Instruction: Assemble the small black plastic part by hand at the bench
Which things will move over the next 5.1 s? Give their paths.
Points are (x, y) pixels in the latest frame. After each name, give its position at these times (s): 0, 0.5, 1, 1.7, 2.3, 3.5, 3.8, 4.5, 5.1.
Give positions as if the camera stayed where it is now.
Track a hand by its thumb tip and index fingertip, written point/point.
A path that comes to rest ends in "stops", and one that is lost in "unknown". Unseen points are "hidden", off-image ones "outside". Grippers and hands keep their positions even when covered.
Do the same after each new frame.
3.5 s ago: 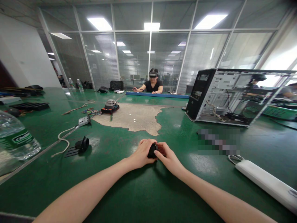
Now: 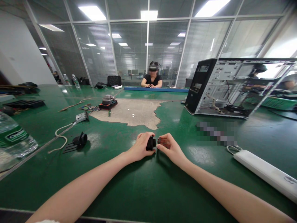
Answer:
right hand: (158, 146)/(161, 140) (153, 146)/(154, 141) (154, 145)/(156, 141) (154, 145)/(155, 141) (154, 147)/(155, 142) (154, 144)/(155, 141) (154, 148)/(153, 142) (155, 145)/(154, 140) (155, 146)/(154, 140)

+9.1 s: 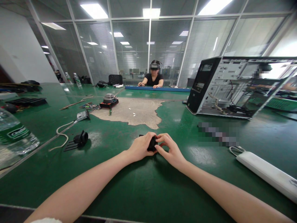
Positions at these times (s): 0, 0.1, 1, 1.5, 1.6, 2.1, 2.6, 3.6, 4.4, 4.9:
right hand: (157, 147)/(156, 144) (157, 146)/(156, 143) (157, 146)/(157, 142) (159, 143)/(161, 140) (160, 142)/(161, 139) (155, 145)/(155, 141) stops

